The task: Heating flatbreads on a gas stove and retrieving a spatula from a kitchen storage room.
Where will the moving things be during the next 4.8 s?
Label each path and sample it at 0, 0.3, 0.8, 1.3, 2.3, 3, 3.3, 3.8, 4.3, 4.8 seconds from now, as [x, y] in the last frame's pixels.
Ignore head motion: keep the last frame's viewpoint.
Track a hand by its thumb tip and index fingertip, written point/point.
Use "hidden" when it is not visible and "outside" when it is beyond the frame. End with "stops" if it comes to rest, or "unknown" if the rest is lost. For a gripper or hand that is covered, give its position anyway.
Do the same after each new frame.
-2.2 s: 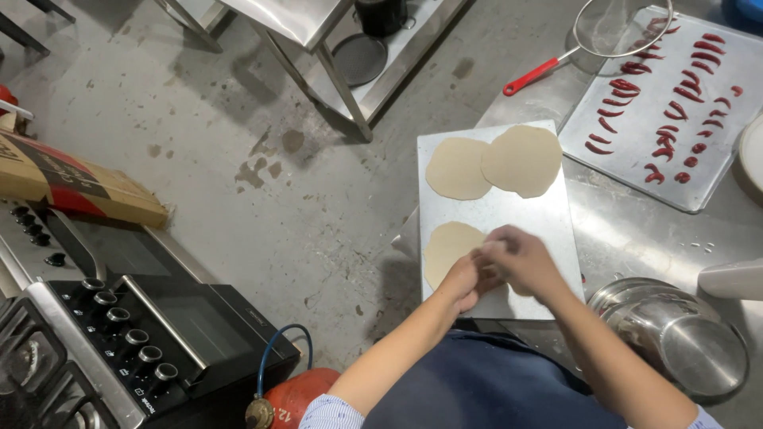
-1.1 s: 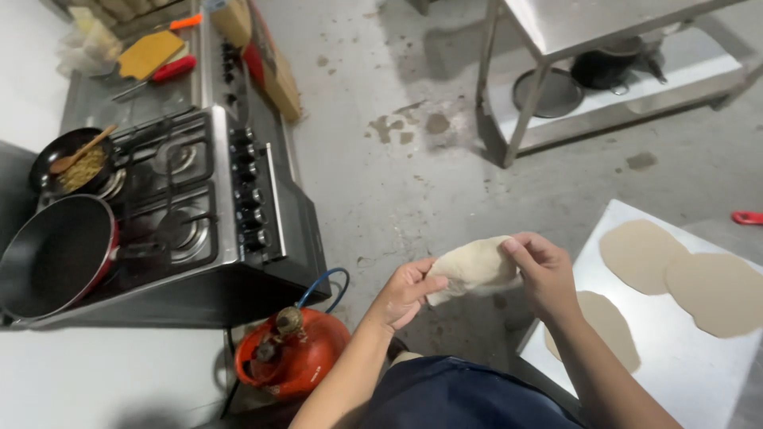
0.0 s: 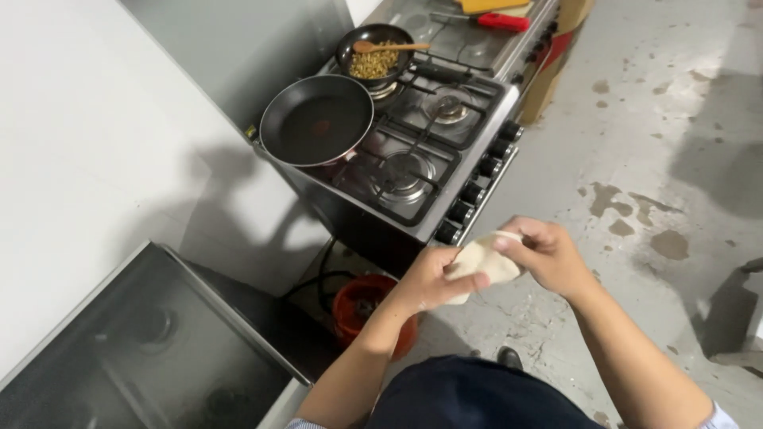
round flatbread dough: [482, 265] [510, 246] [554, 231] [566, 249] [529, 248] [518, 232] [506, 229] [498, 215] [507, 258] [470, 225]
left hand: [484, 280]/[486, 264] [522, 229]/[522, 232] [530, 239]/[527, 242] [536, 230]/[535, 241] [516, 228]/[508, 234] [500, 234]/[504, 219] [490, 200]/[494, 205] [460, 201]/[463, 202] [506, 238]/[507, 232] [465, 197]/[469, 203]
right hand: [503, 239]/[499, 244] [555, 210]/[517, 225] [579, 189]/[565, 193] [557, 219]/[537, 217] [530, 215]/[519, 215] [536, 193]/[522, 203] [520, 192]/[511, 207] [520, 183]/[513, 194] [494, 221]/[496, 224] [498, 231]/[492, 231]

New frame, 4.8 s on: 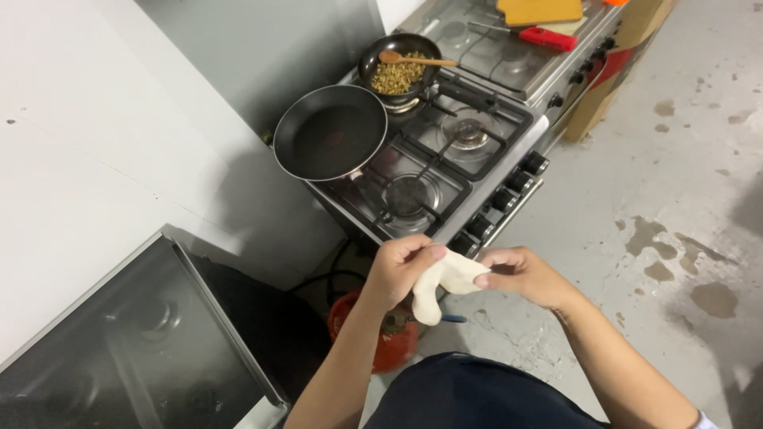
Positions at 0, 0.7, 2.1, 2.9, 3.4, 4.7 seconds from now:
round flatbread dough: [446, 279] [469, 284] [486, 297] [472, 270] [499, 304] [487, 287]
left hand: [441, 252]/[446, 257] [463, 265]/[464, 266] [487, 281]/[478, 286] [441, 245]/[444, 249] [477, 282]/[478, 279] [473, 309]/[483, 278]
right hand: [477, 287]/[473, 285] [488, 247]/[477, 254] [491, 268]/[485, 273] [499, 258]/[490, 272] [479, 268]/[480, 274] [495, 244]/[492, 254]

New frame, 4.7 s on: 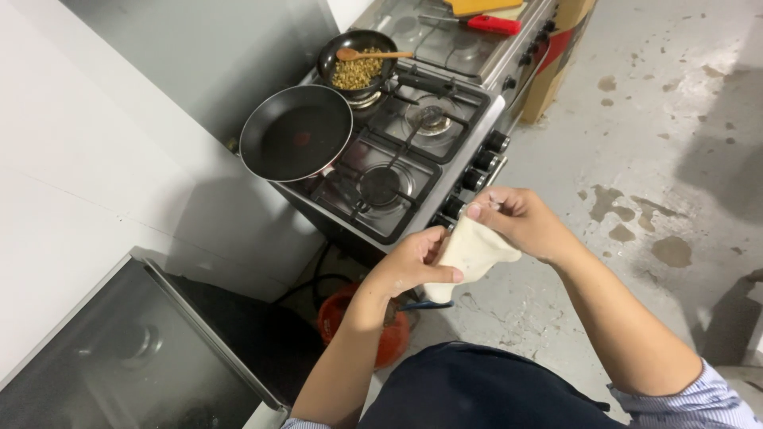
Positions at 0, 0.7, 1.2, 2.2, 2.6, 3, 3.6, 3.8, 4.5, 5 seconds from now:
round flatbread dough: [471, 254] [465, 260] [464, 257] [476, 255] [470, 249] [476, 258] [498, 255] [502, 249] [442, 258] [386, 229]
left hand: [460, 275]/[466, 247] [461, 258]/[456, 244] [465, 264]/[462, 240] [470, 265]/[466, 257] [464, 255]/[466, 252] [472, 242]/[468, 240] [486, 247]/[482, 249] [489, 239]/[484, 240] [424, 237]/[428, 234] [362, 227]/[356, 226]
right hand: [473, 212]/[471, 222] [474, 264]/[460, 225] [472, 259]/[459, 218] [473, 234]/[461, 211] [480, 235]/[467, 214] [490, 239]/[476, 223] [510, 233]/[503, 242] [514, 232]/[503, 239] [451, 232]/[449, 238] [373, 205]/[370, 210]

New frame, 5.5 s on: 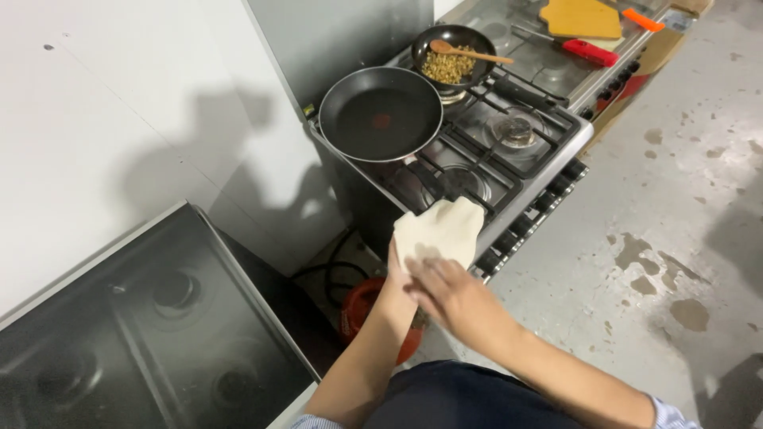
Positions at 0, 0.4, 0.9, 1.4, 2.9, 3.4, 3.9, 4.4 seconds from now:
round flatbread dough: [439, 236] [446, 255] [501, 241] [537, 238] [479, 377] outside outside [455, 331]
left hand: [407, 218]/[443, 214] [407, 230]/[439, 221] [442, 226]/[481, 221] [505, 218]/[514, 219] [450, 415]/[447, 388] outside outside/[402, 427] [431, 329]/[420, 342]
right hand: [413, 296]/[413, 267] [497, 224]/[484, 215] [544, 193]/[532, 204] [577, 198]/[551, 208] [476, 322]/[472, 323] [444, 401]/[440, 399] [428, 400]/[425, 391] [427, 350]/[416, 339]

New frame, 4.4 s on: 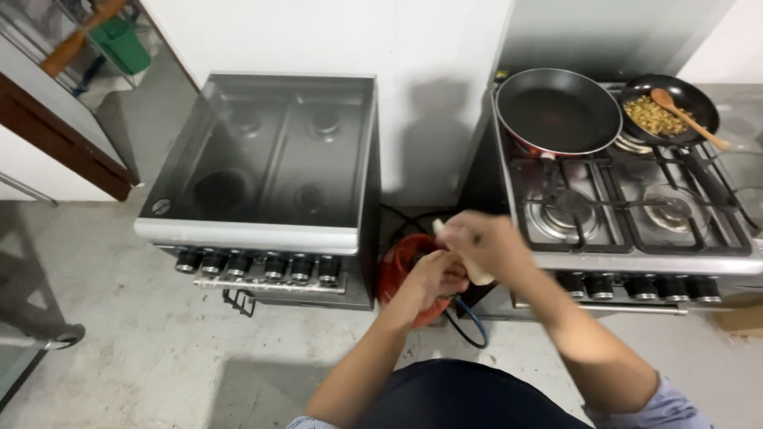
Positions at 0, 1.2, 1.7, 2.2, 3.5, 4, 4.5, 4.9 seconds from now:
round flatbread dough: [473, 265] [570, 270] [564, 258] [440, 221] [398, 289] [316, 271] [316, 270] [315, 262]
left hand: [456, 262]/[440, 267] [625, 280]/[632, 258] [641, 265]/[629, 259] [477, 225]/[475, 215] [396, 288]/[412, 265] [291, 257]/[312, 251] [312, 230]/[319, 245] [311, 222]/[317, 236]
right hand: [448, 236]/[447, 228] [601, 262]/[589, 264] [608, 264]/[601, 273] [487, 233]/[476, 236] [458, 280]/[448, 280] [373, 260]/[371, 261] [361, 249]/[359, 252] [364, 243]/[363, 246]

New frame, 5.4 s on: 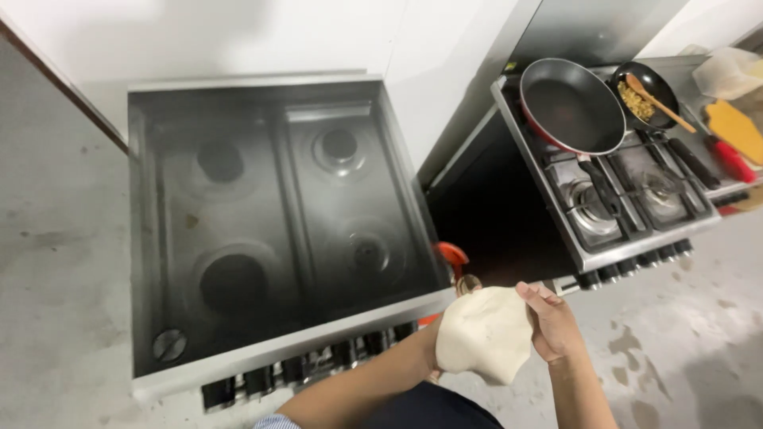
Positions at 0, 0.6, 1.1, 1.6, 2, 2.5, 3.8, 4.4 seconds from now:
round flatbread dough: [484, 334] [587, 286] [610, 279] [636, 244] [606, 222] [611, 207] [621, 204] [623, 209]
large red frying pan with black interior: [571, 107] [571, 107] [571, 107] [571, 107] [578, 110] [594, 78] [597, 73] [581, 119]
left hand: [488, 300]/[510, 313] [572, 245]/[607, 258] [591, 235]/[633, 249] [597, 196]/[648, 220] [564, 180]/[616, 198] [566, 167]/[620, 179] [575, 169]/[625, 173] [576, 174]/[629, 180]
right hand: [524, 286]/[523, 294] [599, 237]/[588, 232] [611, 234]/[602, 227] [635, 200]/[628, 194] [594, 188]/[598, 197] [610, 186]/[614, 190] [641, 188]/[642, 189] [616, 205]/[618, 211]

